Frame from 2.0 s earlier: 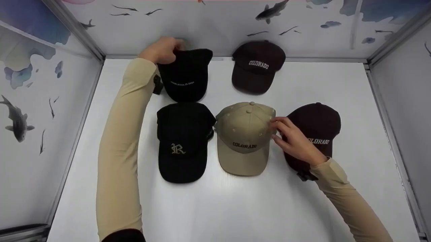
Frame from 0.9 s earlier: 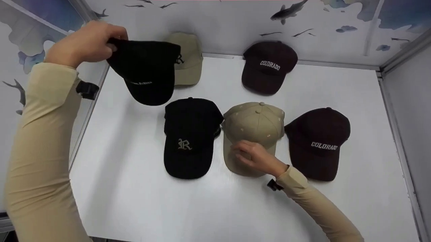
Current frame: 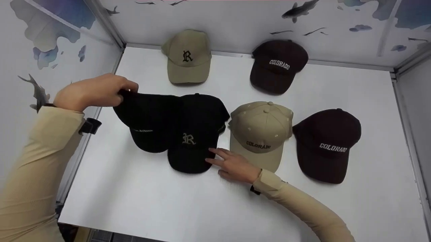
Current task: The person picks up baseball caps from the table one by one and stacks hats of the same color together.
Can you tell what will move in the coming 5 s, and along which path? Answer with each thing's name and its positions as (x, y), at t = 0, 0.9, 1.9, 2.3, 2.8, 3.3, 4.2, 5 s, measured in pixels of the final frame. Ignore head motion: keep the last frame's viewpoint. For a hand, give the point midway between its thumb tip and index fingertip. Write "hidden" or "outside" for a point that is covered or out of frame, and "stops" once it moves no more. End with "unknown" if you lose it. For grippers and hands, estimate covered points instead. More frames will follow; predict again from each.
black COLORADO cap: (150, 120) (187, 143) (192, 146) stops
left hand: (129, 98) (176, 124) (194, 117) (196, 115) (208, 125) (207, 124) (194, 85) (186, 89)
right hand: (216, 166) (218, 166) (237, 161) (240, 161) (240, 161) (241, 161) (274, 139) (302, 138)

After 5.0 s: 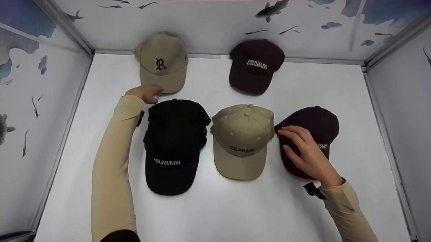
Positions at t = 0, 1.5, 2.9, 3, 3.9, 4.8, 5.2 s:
beige cap with letter R: (162, 63) (156, 80) (144, 93) (144, 94) (134, 100) (126, 100) (124, 100)
left hand: (163, 96) (155, 78) (146, 81) (145, 81) (136, 84) (120, 82) (121, 82)
right hand: (284, 139) (295, 145) (294, 149) (294, 149) (298, 148) (258, 169) (257, 167)

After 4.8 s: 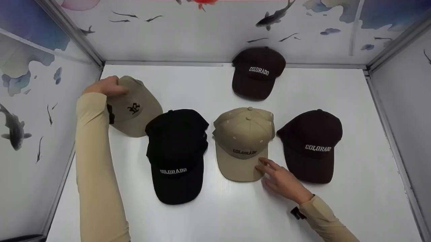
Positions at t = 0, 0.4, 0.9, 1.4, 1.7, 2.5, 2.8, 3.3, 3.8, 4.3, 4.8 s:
beige cap with letter R: (133, 107) (132, 107) (132, 104) (133, 91) (137, 76) (165, 74) (185, 81) (213, 114) (234, 141) (243, 153) (243, 158)
left hand: (128, 90) (129, 90) (130, 88) (128, 71) (135, 59) (167, 50) (187, 60) (220, 93) (248, 122) (264, 140) (263, 143)
right hand: (263, 173) (261, 171) (262, 172) (261, 172) (260, 172) (261, 172) (271, 166) (286, 160) (295, 158) stops

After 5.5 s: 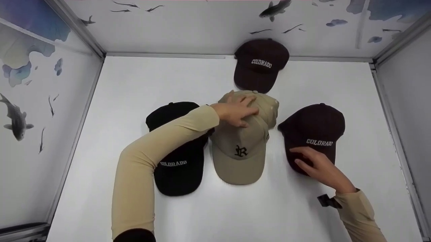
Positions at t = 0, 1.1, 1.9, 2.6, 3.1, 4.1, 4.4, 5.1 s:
maroon COLORADO cap: (261, 65) (261, 65) (261, 65) (261, 65) (261, 65) (261, 65) (259, 64) (254, 80)
left hand: (255, 121) (252, 121) (257, 142) (257, 141) (253, 151) (257, 169) (254, 173) (250, 177)
right hand: (295, 156) (291, 158) (290, 158) (290, 153) (294, 129) (275, 75) (271, 66) (268, 69)

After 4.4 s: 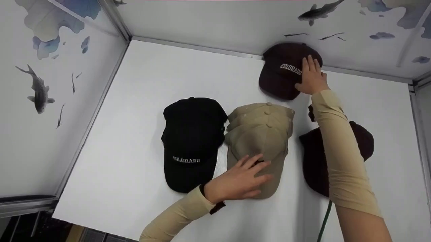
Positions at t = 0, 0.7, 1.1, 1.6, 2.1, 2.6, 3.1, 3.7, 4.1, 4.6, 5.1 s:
maroon COLORADO cap: (290, 70) (281, 85) (284, 88) (310, 83) (326, 90) (336, 159) (334, 182) (332, 169) (334, 167) (339, 169) (336, 161)
left hand: (268, 185) (264, 188) (261, 188) (258, 191) (256, 192) (252, 167) (244, 144) (245, 147) (244, 149) (244, 151) (244, 154)
right hand: (302, 74) (297, 76) (301, 74) (315, 68) (345, 88) (349, 145) (339, 167) (344, 149) (358, 143) (371, 156) (361, 135)

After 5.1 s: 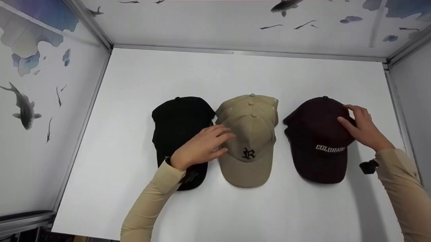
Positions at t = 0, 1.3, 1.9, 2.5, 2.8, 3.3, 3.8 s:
maroon COLORADO cap: (321, 142) (307, 149) (309, 151) (309, 146) (311, 144) stops
right hand: (343, 114) (332, 145) (336, 144) (339, 137) (340, 131) (349, 120) (321, 113)

